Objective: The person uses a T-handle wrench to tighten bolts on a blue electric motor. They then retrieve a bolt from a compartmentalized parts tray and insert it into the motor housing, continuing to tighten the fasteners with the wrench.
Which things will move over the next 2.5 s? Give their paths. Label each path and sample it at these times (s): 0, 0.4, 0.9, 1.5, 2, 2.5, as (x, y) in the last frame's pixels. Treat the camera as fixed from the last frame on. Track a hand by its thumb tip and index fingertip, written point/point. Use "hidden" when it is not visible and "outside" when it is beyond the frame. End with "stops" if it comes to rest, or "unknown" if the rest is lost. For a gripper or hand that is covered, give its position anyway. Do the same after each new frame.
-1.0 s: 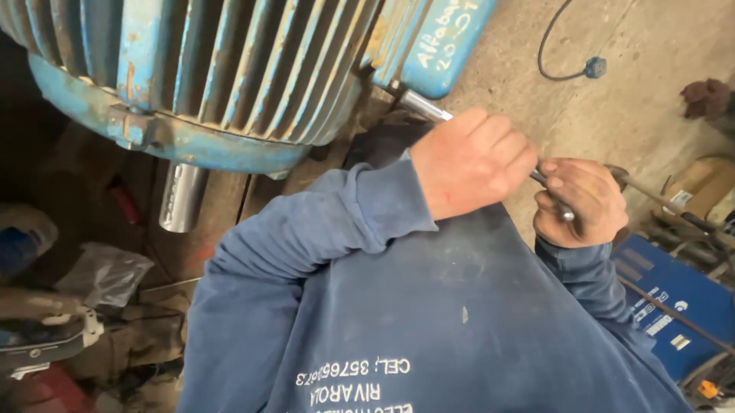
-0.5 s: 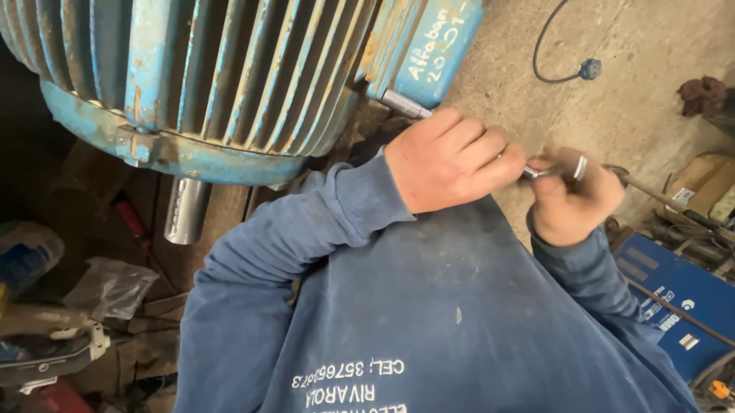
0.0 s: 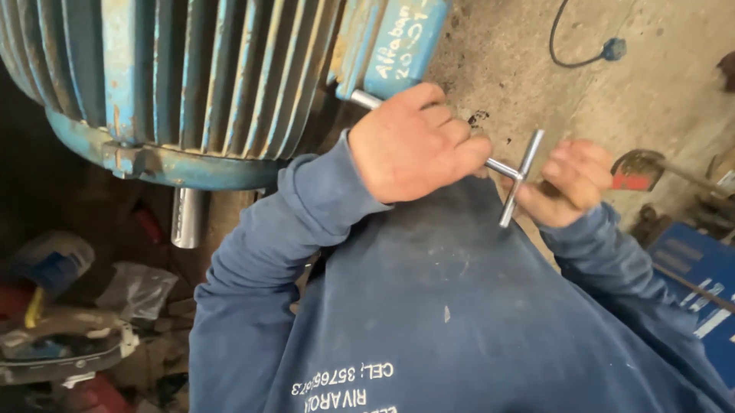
left hand: (473, 164)/(470, 144) (463, 151)/(494, 139) (485, 174)/(503, 133) (493, 155)/(494, 133) (485, 144)/(504, 118) (481, 141)/(504, 128)
right hand: (498, 172)/(520, 189) (554, 160)/(511, 176) (488, 181)/(509, 151) (492, 170)/(519, 160) (519, 175)/(541, 178) (503, 168)/(518, 155)

